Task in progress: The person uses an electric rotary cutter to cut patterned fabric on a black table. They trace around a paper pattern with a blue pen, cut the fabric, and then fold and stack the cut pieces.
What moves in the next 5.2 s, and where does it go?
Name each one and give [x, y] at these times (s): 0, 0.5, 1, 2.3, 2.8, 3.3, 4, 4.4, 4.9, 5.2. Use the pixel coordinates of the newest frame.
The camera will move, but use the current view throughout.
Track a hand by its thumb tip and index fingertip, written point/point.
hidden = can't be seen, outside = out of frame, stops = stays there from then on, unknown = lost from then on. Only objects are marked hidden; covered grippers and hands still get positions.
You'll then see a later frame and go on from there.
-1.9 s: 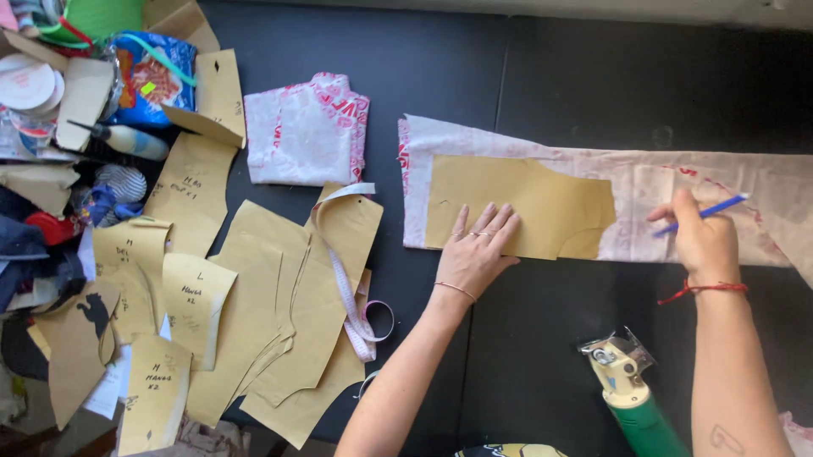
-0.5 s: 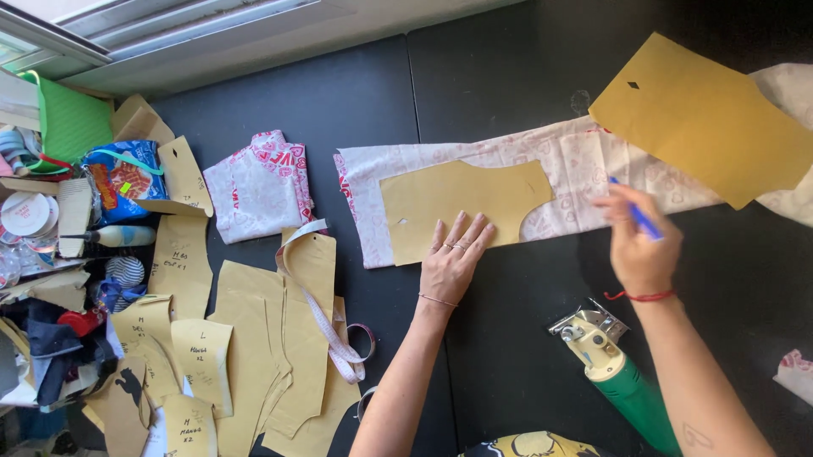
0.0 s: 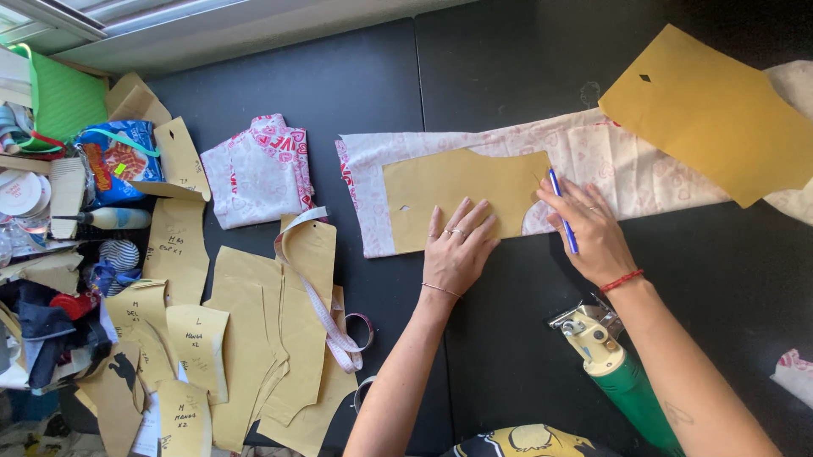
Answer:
blue pen: [563, 211] [554, 202] [709, 138] outside outside outside [504, 398] [488, 368] stops
green electric rotary cutter: [620, 381] [620, 381] [620, 381] [620, 381] [620, 381] [620, 381] [623, 375] [648, 385] [597, 320] [591, 307]
narrow tan paper pattern: [466, 199] [466, 199] [466, 199] outside outside hidden hidden hidden hidden hidden
wide tan paper pattern: [709, 114] [709, 114] [709, 114] outside outside hidden hidden hidden hidden hidden
left hand: [499, 238]/[496, 218] [512, 230]/[515, 190] [506, 243]/[494, 190] outside outside outside [492, 414]/[492, 404] [503, 331]/[502, 327] [496, 251]/[524, 233] [497, 241]/[517, 232]
right hand: [545, 214]/[533, 190] [530, 205]/[529, 210] [687, 139]/[667, 156] outside outside outside [611, 426]/[655, 387] [633, 395]/[639, 365] [561, 306]/[592, 294] [552, 289]/[582, 279]

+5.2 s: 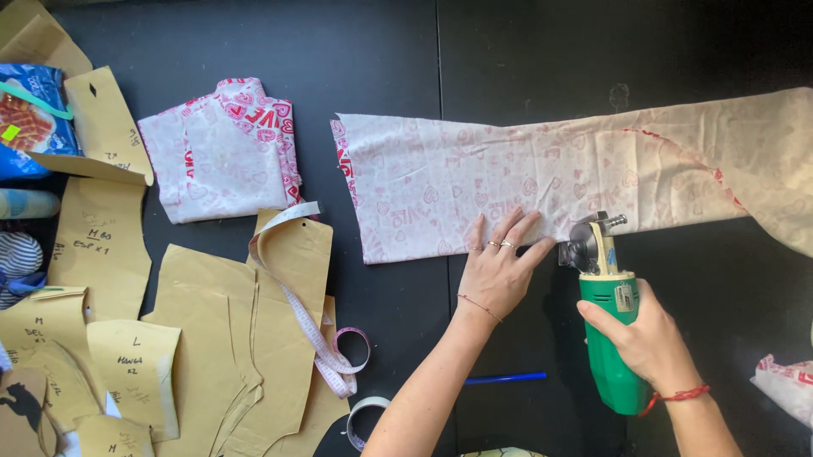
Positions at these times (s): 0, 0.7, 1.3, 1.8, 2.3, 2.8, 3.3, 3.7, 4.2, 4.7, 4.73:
green electric rotary cutter: [612, 320] [609, 274] [644, 260] [630, 201] [662, 257] outside outside outside [587, 445] [602, 382] [603, 377]
pale cut fabric piece: hidden hidden hidden hidden [471, 189] [682, 326] [709, 362] [676, 346] stops
left hand: [525, 249]/[551, 242] [528, 245]/[546, 242] [527, 244]/[548, 240] [527, 247]/[549, 242] [543, 265]/[555, 245] [722, 450]/[767, 419] [591, 395]/[590, 398] [567, 380]/[571, 390] [556, 373]/[562, 385] [545, 372]/[544, 383] [543, 371]/[543, 384]
right hand: [584, 304]/[607, 292] [582, 248]/[601, 259] [612, 247]/[626, 232] [596, 186]/[611, 171] [647, 259]/[667, 240] outside outside outside [576, 443]/[596, 436] [593, 380]/[611, 372] [595, 376]/[611, 368]

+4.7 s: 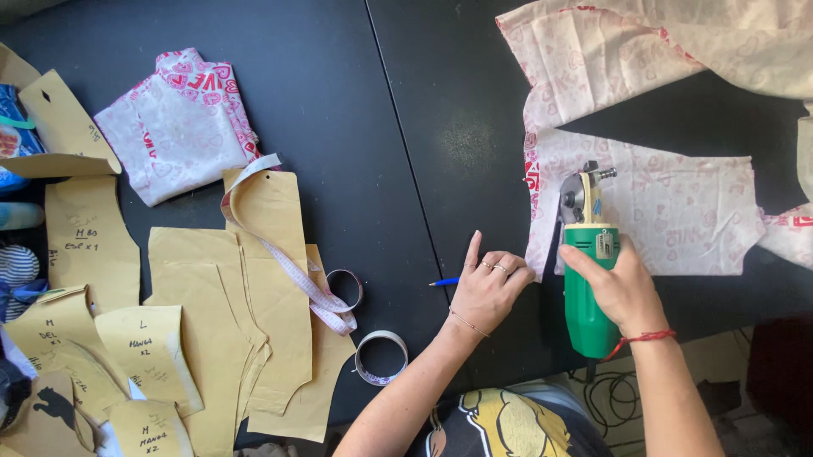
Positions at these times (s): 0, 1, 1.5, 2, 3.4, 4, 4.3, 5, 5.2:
green electric rotary cutter: [589, 263] outside outside outside [793, 317] [785, 323] [773, 320] [756, 294] [778, 285]
pale cut fabric piece: [650, 212] [670, 214] [648, 264] [626, 263] [620, 266] [605, 256] stops
left hand: [522, 262]/[524, 274] [692, 323]/[709, 278] [672, 340]/[675, 353] [727, 328]/[741, 325] [696, 294]/[695, 299] [677, 284]/[624, 236] [676, 283]/[623, 236] [685, 281]/[617, 237] [674, 270]/[608, 239]
right hand: [567, 248]/[588, 244] outside outside [811, 347]/[801, 298] [770, 334]/[759, 279] [759, 337]/[763, 302] [743, 327]/[748, 294] [730, 303]/[740, 274] [751, 302]/[749, 262]

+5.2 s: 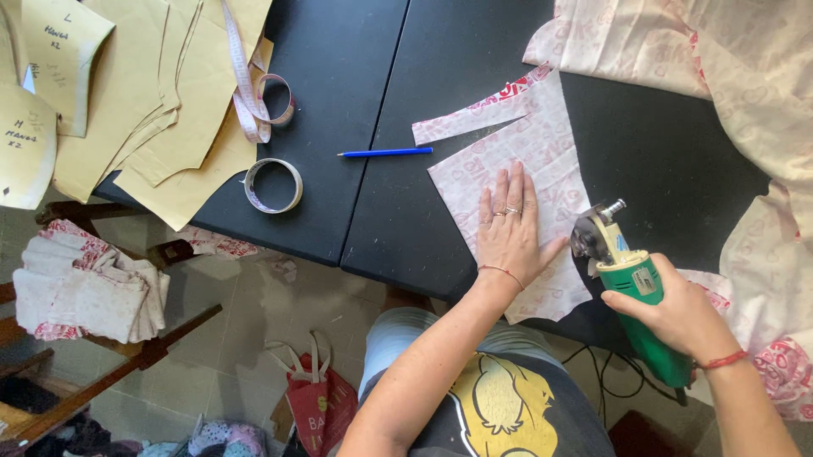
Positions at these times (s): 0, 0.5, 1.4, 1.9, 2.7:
green electric rotary cutter: [638, 296] [635, 269] [620, 224] [611, 201] [606, 184]
left hand: [566, 240]/[528, 174] [567, 241]/[527, 173] [567, 243]/[529, 172] [565, 243]/[529, 171] [565, 239]/[575, 237]
right hand: [608, 298]/[630, 271] [605, 272]/[626, 246] [587, 226]/[609, 206] [576, 205]/[601, 183] [571, 186]/[596, 166]

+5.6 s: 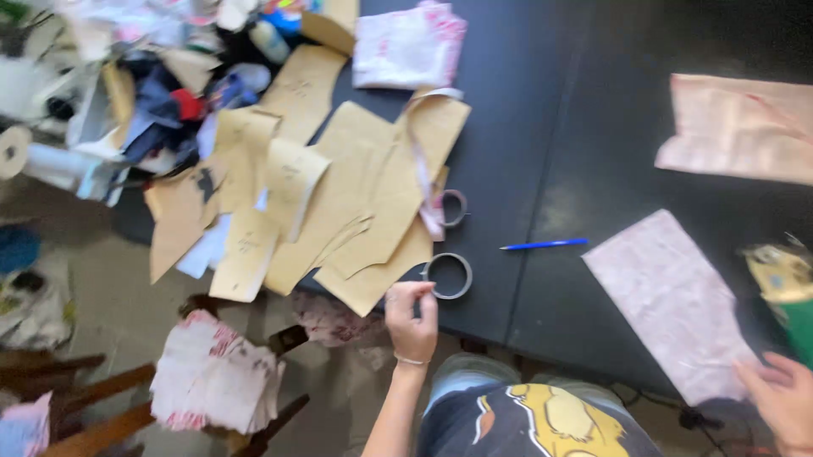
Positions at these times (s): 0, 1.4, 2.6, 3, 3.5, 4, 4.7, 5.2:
green electric rotary cutter: [790, 305] [790, 305] [790, 305] [790, 305] [790, 305] [806, 312] [687, 445] [680, 417]
pale cut fabric piece: [673, 305] [724, 257] [642, 348] [638, 346] [626, 329] [592, 289] stops
left hand: [423, 291]/[432, 289] [662, 214]/[657, 199] [591, 295]/[588, 292] [577, 284]/[583, 269] [603, 266]/[610, 248] [628, 298]/[640, 296] [635, 336]/[661, 318] [630, 336]/[656, 319]
right hand: [737, 366]/[764, 357] outside [746, 364]/[747, 367] [739, 358]/[752, 349] [697, 320]/[701, 315] [782, 320]/outside [671, 426]/[684, 441] [665, 390]/[676, 406]

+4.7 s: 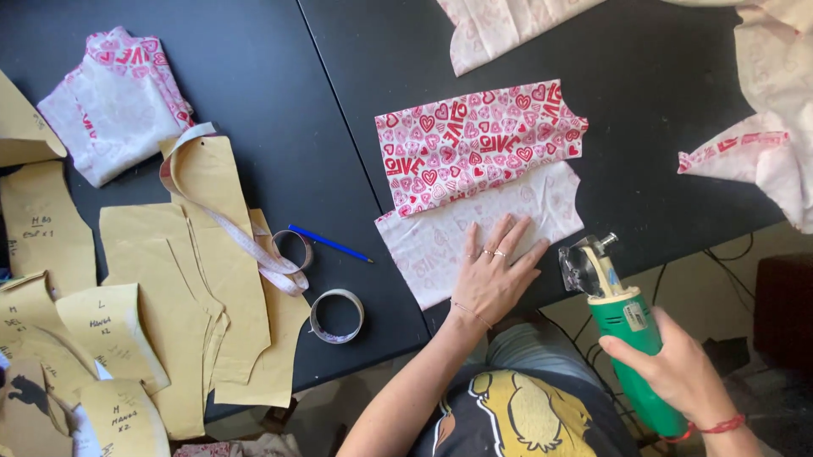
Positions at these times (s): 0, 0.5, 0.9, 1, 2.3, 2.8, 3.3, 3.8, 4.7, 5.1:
green electric rotary cutter: [631, 336] [602, 318] [589, 308] [584, 305] [571, 250] [701, 261] [732, 168] [721, 159] [701, 142] [701, 142]
pink heart-print cut fabric piece: [480, 143] [480, 143] [480, 143] [480, 143] [480, 143] [480, 143] [480, 143] [480, 143] [385, 129] [298, 118]
small fabric scrap: hidden hidden hidden hidden hidden [607, 192] [614, 222] hidden hidden hidden
left hand: [536, 269]/[546, 243] [532, 272]/[541, 246] [529, 271]/[537, 248] [530, 268]/[534, 252] [526, 268]/[521, 255] [537, 271]/[536, 261] [602, 254]/[604, 238] outside [362, 184]/[373, 185] [412, 259]/[403, 257]
right hand: [607, 340]/[626, 339] [584, 313]/[603, 312] [575, 302]/[595, 297] [570, 298]/[589, 287] [578, 231]/[585, 248] [683, 264]/[665, 260] [677, 195]/[733, 154] [610, 123]/[615, 101] [534, 118]/[521, 112] [559, 198]/[561, 191]

